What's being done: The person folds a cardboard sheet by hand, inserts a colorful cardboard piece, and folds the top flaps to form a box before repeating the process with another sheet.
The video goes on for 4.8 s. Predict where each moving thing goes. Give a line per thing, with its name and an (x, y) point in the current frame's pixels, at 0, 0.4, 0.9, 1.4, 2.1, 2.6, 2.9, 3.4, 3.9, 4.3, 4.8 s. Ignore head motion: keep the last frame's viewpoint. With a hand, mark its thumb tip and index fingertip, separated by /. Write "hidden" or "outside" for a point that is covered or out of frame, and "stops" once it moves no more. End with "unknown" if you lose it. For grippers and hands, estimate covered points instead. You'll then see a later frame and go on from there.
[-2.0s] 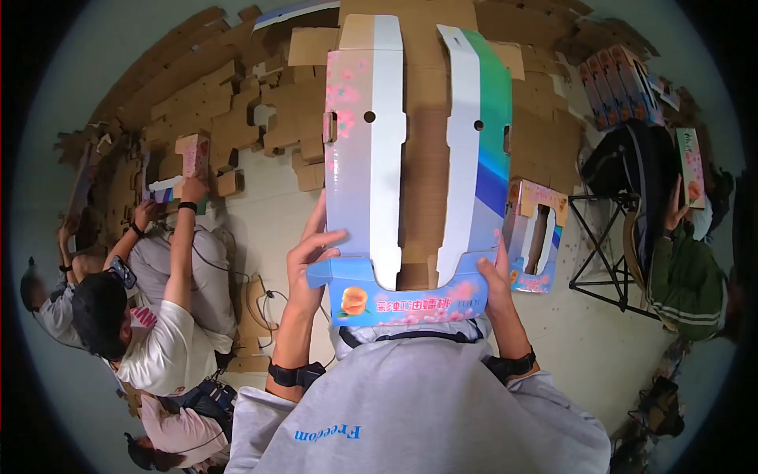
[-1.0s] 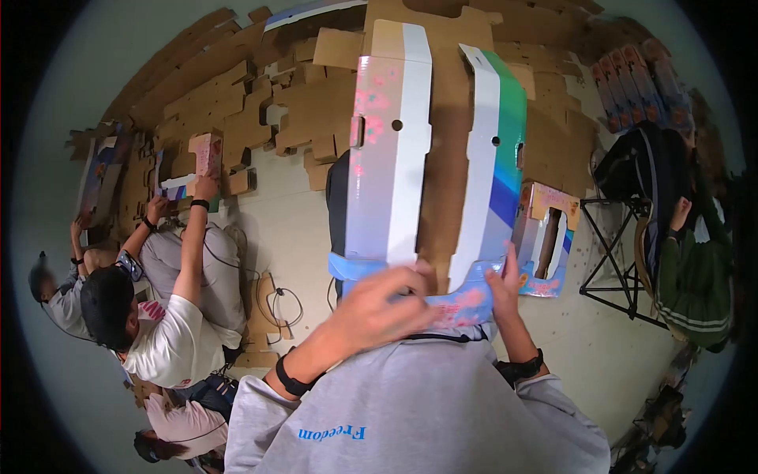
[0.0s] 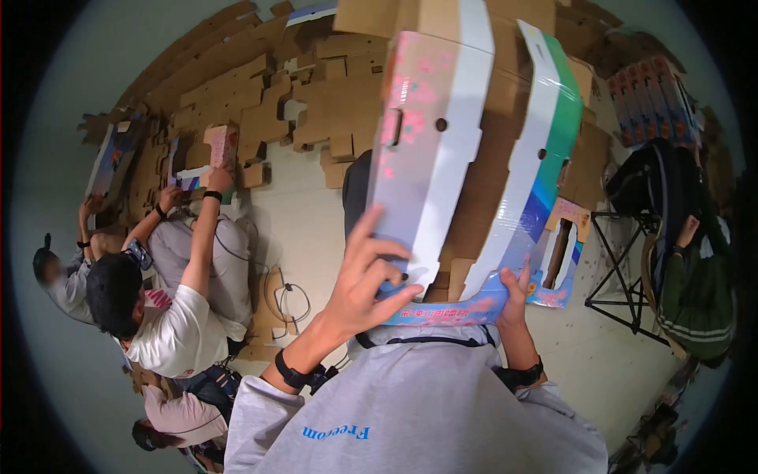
colorful peach-print cardboard box: (467, 178) (481, 187) (478, 190) (475, 190) (447, 212) (447, 218) (451, 223) (458, 218) (459, 211) (461, 229) (451, 237)
left hand: (413, 281)/(391, 281) (432, 264)/(429, 259) (386, 263)/(398, 235) (404, 256)/(396, 253) (393, 302)/(370, 245) (396, 252)/(383, 187) (444, 140)/(442, 88) (411, 104)/(406, 92) (387, 76)/(402, 73) (336, 79)/(361, 73) (374, 136)/(399, 98)
right hand: (499, 269)/(509, 245) (510, 269)/(518, 250) (512, 269)/(518, 247) (512, 266)/(519, 244) (523, 250)/(550, 208) (480, 133)/(482, 103) (500, 133)/(504, 107) (532, 111)/(532, 103) (525, 86)/(514, 75) (569, 94)/(549, 95) (533, 130)/(532, 117)

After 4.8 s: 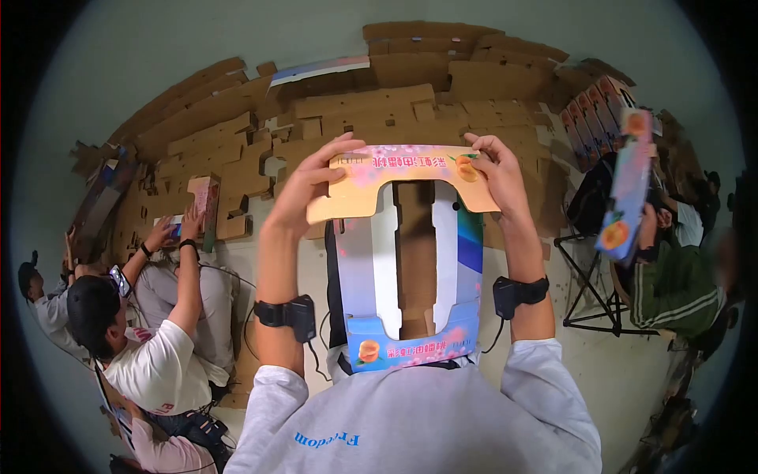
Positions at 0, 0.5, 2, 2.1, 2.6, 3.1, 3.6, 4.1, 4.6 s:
left hand: (342, 173)/(361, 144) (341, 168)/(355, 152) (358, 236)/(332, 191) (356, 234)/(334, 189) (347, 222)/(344, 188) (347, 217)/(347, 191) (354, 221)/(344, 194) (344, 222)/(340, 190) (354, 206)/(345, 175)
right hand: (472, 161)/(470, 150) (480, 161)/(474, 157) (469, 167)/(466, 168) (469, 167)/(466, 168) (476, 174)/(471, 175) (477, 168)/(475, 166) (478, 172)/(474, 170) (479, 173)/(473, 172) (463, 193)/(459, 188)

